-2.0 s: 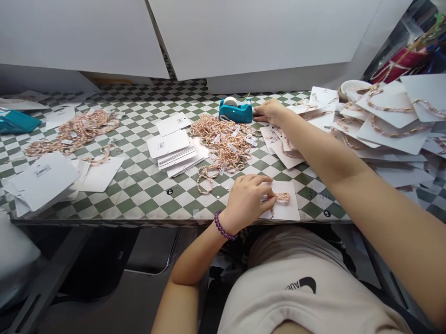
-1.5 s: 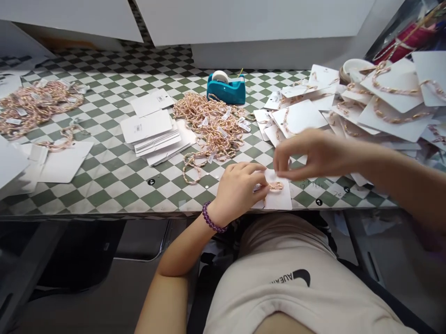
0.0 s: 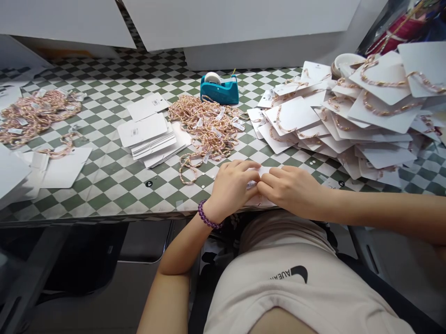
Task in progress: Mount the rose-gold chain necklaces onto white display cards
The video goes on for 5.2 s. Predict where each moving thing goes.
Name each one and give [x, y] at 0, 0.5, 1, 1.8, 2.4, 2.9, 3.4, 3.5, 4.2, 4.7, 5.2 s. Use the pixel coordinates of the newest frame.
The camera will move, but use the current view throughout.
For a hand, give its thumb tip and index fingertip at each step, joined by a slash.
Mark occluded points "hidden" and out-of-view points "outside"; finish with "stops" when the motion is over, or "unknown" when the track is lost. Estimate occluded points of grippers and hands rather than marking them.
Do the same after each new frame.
right hand: [267, 185]/[270, 193] [265, 183]/[268, 183] [265, 185]/[267, 184] [264, 183]/[268, 185] [263, 187]/[267, 186] [267, 177]/[265, 178] [267, 173]/[262, 175] [267, 173]/[262, 176] [262, 176]/[262, 176] [264, 178]/[265, 178] [265, 165]/[270, 166]

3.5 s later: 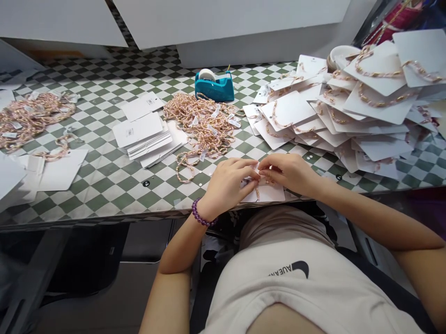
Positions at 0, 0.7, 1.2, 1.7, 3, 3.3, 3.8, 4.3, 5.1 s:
white display card: [266, 186] [267, 187] [267, 185] [267, 184] [262, 187] [262, 187] [263, 188] [262, 188] [265, 168]
left hand: [257, 181]/[258, 181] [261, 184]/[257, 179] [260, 183]/[255, 181] [260, 183]/[254, 181] [252, 172]/[254, 174] [252, 172]/[253, 173] [251, 172]/[255, 173] [257, 182]/[261, 180] [222, 165]/[229, 152]
right hand: [264, 169]/[259, 172] [259, 173]/[259, 172] [261, 174]/[262, 174] [262, 161]/[267, 163] [267, 212]/[266, 202] [270, 216]/[269, 209] [268, 214]/[268, 207] [269, 209]/[269, 202] unknown

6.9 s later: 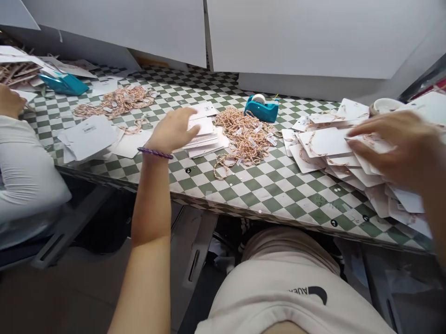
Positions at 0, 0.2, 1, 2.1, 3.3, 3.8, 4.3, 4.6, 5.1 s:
white display card: hidden [194, 129] [279, 161] [169, 118] [230, 154] [252, 168] [252, 168] [257, 162] [262, 165]
rose-gold chain necklace: hidden hidden hidden hidden [256, 132] [280, 165] [293, 177] [322, 163] [303, 168]

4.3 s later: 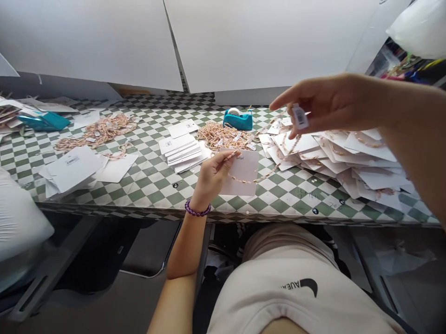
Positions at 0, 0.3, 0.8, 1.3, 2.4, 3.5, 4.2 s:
white display card: [239, 173] [244, 167] [247, 170] [249, 171] [255, 175] [258, 177] [264, 177]
rose-gold chain necklace: [268, 174] [284, 158] [266, 164] [263, 165] [256, 178] [251, 190] [254, 189]
left hand: [236, 158]/[239, 153] [233, 151]/[245, 150] [224, 152]/[240, 140] [227, 156]/[244, 144] [254, 168]/[248, 143] [246, 167]/[249, 139] [241, 166]/[242, 141]

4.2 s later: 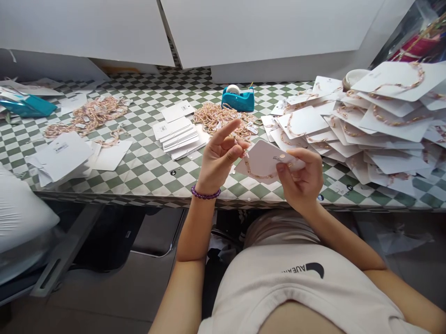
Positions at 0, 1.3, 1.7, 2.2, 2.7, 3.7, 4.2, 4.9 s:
white display card: [267, 162] [274, 156] [266, 145] [265, 145] [265, 144] [263, 146] [262, 143] [267, 142]
rose-gold chain necklace: [256, 175] [266, 174] [268, 164] [267, 167] [267, 163] stops
left hand: [242, 150]/[242, 121] [263, 155]/[261, 160] [257, 155]/[253, 131] [256, 154]/[249, 131] [256, 154]/[249, 131] [258, 156]/[247, 133] [259, 153]/[246, 132] [261, 159]/[250, 125]
right hand: [279, 167]/[287, 153] [283, 156]/[289, 143] [296, 144]/[297, 136] [291, 148]/[295, 142] [294, 141]/[299, 138] [290, 141]/[289, 135] [288, 140]/[285, 141] [282, 149]/[282, 142]

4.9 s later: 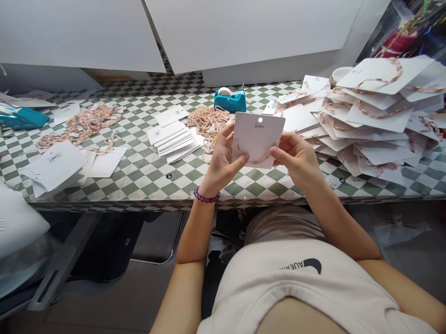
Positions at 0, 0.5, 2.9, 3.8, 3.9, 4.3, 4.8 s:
white display card: [257, 140] [262, 139] [257, 175] [257, 177] [257, 177] [254, 177] [263, 184]
rose-gold chain necklace: [256, 161] [261, 162] [256, 176] [257, 181] [257, 182] [253, 179] [265, 186]
left hand: [252, 157]/[240, 124] [232, 140]/[240, 128] [254, 166]/[248, 151] [252, 179]/[247, 176] [251, 177]/[247, 177] [237, 170]/[245, 162] [266, 191]/[273, 167]

